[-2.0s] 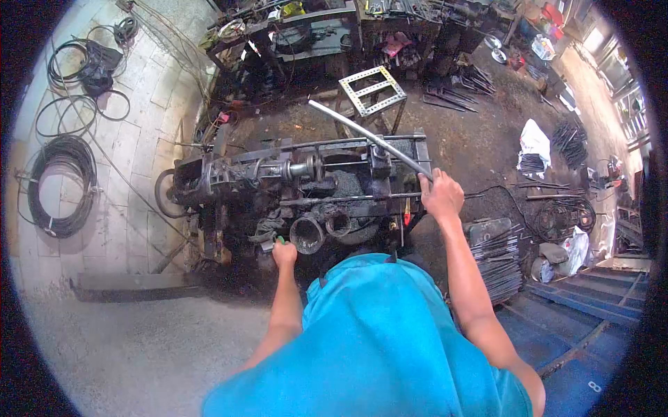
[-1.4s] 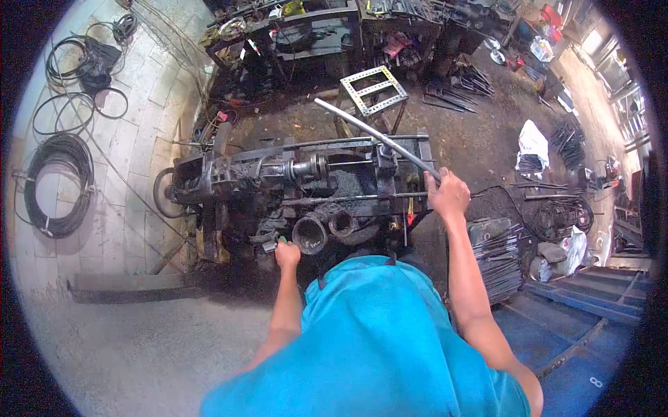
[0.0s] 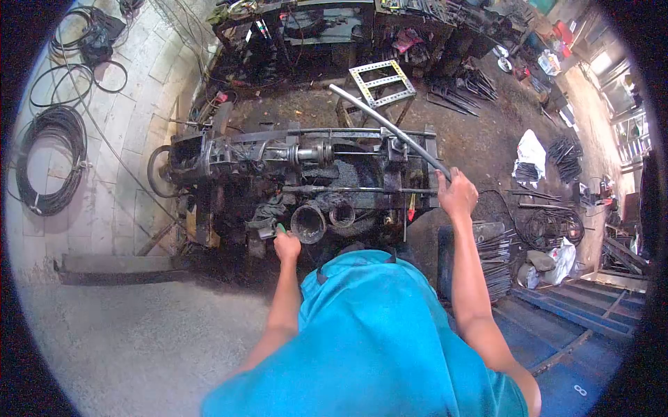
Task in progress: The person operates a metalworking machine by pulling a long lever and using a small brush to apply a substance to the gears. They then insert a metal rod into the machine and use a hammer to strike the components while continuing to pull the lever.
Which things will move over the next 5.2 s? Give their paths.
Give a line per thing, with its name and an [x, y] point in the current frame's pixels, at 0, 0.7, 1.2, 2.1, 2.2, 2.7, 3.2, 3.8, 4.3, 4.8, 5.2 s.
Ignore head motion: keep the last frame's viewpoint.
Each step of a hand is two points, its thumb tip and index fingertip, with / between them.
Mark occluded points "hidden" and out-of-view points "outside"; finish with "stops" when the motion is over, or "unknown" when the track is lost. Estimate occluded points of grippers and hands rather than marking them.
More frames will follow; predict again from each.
long steel lever bar: [397, 130] [403, 127] [425, 127] [435, 130] [436, 131] [438, 132] [438, 133] [435, 131] [435, 131] [438, 137] [438, 137]
small brush: hidden hidden hidden [350, 200] [345, 174] [353, 145] [355, 146] [338, 203] hidden hidden hidden
left hand: [289, 231]/[280, 227] [289, 232]/[279, 228] [292, 238]/[296, 250] [357, 205]/[358, 200] [352, 177]/[348, 174] [365, 143]/[362, 143] [364, 144]/[363, 146] [344, 204]/[342, 202] [369, 105]/[367, 104] [355, 316]/[356, 313] [368, 315]/[367, 310]
right hand: [440, 172]/[453, 177] [444, 177]/[456, 182] [469, 177]/[480, 183] [482, 186]/[490, 183] [482, 186]/[490, 184] [483, 183]/[490, 182] [481, 185]/[489, 181] [481, 185]/[488, 181] [485, 184]/[490, 182] [515, 95]/[523, 82] [454, 161]/[450, 151]

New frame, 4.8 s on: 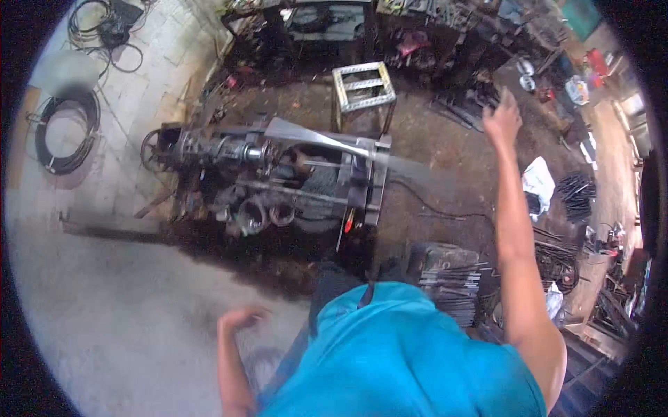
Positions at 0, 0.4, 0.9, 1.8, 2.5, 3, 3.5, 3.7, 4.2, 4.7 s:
thin metal rod workpiece: [332, 165] [332, 165] [473, 227] [416, 188] [361, 172] stops
steel turning bar: [341, 234] [341, 234] [341, 234] [341, 234] [341, 234] [341, 234] [341, 234] [347, 237] [257, 241] [162, 161]
left hand: [256, 305]/[262, 304] [263, 307]/[271, 304] [279, 234]/[283, 235] [342, 163]/[343, 163] [304, 162]/[307, 171] [251, 227]/[259, 226] [222, 219]/[229, 218] [207, 205]/[215, 207] [168, 198]/[172, 197] [140, 145]/[137, 144]
right hand: [485, 111]/[498, 95] [400, 179]/[397, 168] [456, 227]/[453, 225] [410, 177]/[406, 176] [413, 117]/[416, 108] [441, 247]/[422, 242] [342, 217]/[347, 224] [348, 220]/[350, 222] [256, 274]/[259, 274] [158, 167]/[163, 161]

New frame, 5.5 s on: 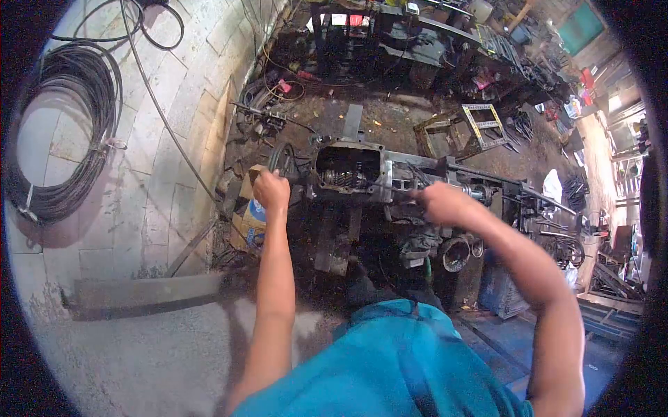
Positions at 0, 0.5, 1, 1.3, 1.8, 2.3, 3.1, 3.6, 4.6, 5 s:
long steel lever bar: [527, 189] [527, 189] [527, 189] [527, 189] [527, 189] [527, 189] [532, 205] [524, 202] [535, 200] [535, 200]
steel turning bar: [402, 192] [297, 141] [409, 193] [505, 277] [521, 243] [526, 248] stops
hammer: hidden hidden hidden hidden hidden hidden hidden [534, 246] [526, 214] [511, 230]
left hand: [277, 173]/[269, 173] [277, 179]/[268, 179] [277, 173]/[271, 172] [319, 292]/[311, 294] [442, 261]/[438, 263] [468, 257]/[463, 253] [539, 146]/[533, 147] [529, 148]/[525, 145] [456, 255]/[449, 251] [450, 261]/[443, 258]
right hand: [433, 211]/[413, 200] [331, 162]/[329, 157] [453, 220]/[456, 221] [502, 301]/[499, 307] [517, 244]/[513, 247] [573, 223]/[570, 222] [576, 242]/[571, 247] [540, 241]/[536, 242] [522, 224]/[520, 224] [515, 240]/[514, 240]

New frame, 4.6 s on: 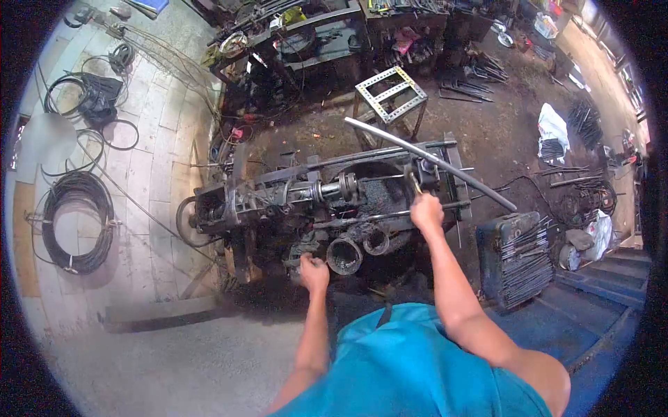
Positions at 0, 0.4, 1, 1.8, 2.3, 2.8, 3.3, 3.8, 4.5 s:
long steel lever bar: [433, 158] [433, 158] [433, 158] [419, 158] [420, 159] [421, 158] [421, 158] [420, 158] [427, 160]
hammer: [416, 186] [402, 213] hidden hidden hidden hidden hidden hidden [441, 217]
left hand: [316, 258]/[310, 256] [314, 265]/[308, 263] [326, 267]/[315, 266] [323, 263]/[320, 267] [324, 262]/[321, 266] [323, 263]/[320, 266] [323, 263]/[321, 264] [324, 263]/[321, 267] [325, 269]/[317, 266]
right hand: [409, 202]/[412, 202] [410, 225]/[414, 225] [512, 197]/[512, 193] [487, 183]/[490, 191] [488, 183]/[491, 191] [488, 184]/[489, 188] [487, 185]/[488, 186] [488, 185]/[489, 192] [433, 223]/[440, 221]

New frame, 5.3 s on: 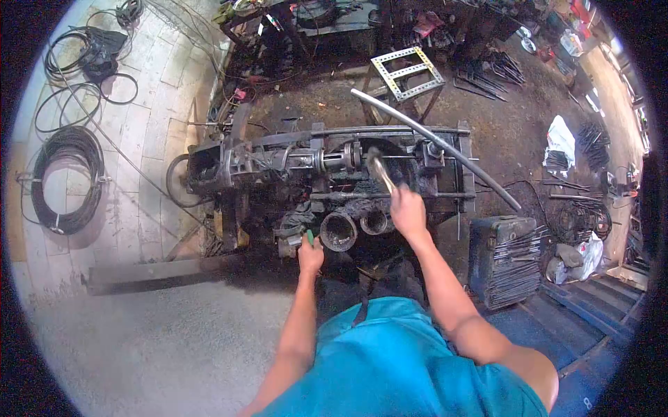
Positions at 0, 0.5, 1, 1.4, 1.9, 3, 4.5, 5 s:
long steel lever bar: [440, 142] [440, 142] [440, 142] [428, 143] [430, 141] [434, 137] [446, 161] [455, 156]
hammer: [385, 177] [444, 234] [461, 220] hidden hidden hidden hidden hidden
dirty gray rag: [295, 222] [295, 222] [295, 222] [295, 222] [295, 222] [295, 222] [385, 157] [490, 184]
left hand: [317, 240]/[308, 235] [319, 240]/[308, 234] [322, 242]/[311, 236] [312, 232]/[309, 234] [315, 232]/[311, 233] [317, 239]/[307, 232] [373, 188]/[383, 172] [418, 133]/[414, 118]
right hand: [396, 192]/[401, 197] [447, 241]/[448, 246] [507, 217]/[506, 211] [497, 190]/[495, 187] [498, 188]/[495, 186] [499, 197]/[504, 193] [395, 196]/[399, 172] [506, 194]/[513, 186]

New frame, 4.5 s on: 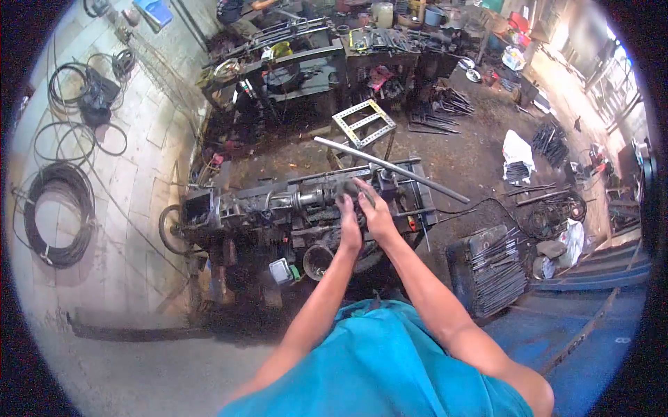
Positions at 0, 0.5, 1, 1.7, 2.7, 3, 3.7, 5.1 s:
long steel lever bar: [391, 167] [400, 166] [393, 167] [397, 168] [366, 170] [384, 163] stops
dirty gray rag: [351, 191] [443, 194] [324, 146] [460, 192] [291, 252] [293, 255] [286, 253] [298, 256]
left hand: [341, 200]/[348, 190] [371, 158]/[366, 147] [314, 206]/[304, 194] [347, 210]/[343, 201] [277, 255]/[268, 254] [293, 261]/[274, 250] [301, 269]/[279, 250] [293, 263]/[289, 253]
right hand: [358, 200]/[358, 183] [450, 186]/[456, 180] [334, 151]/[333, 130] [465, 204]/[473, 196] [384, 208]/[383, 201] [440, 191]/[449, 189] [445, 198]/[451, 195] [444, 197]/[451, 193]

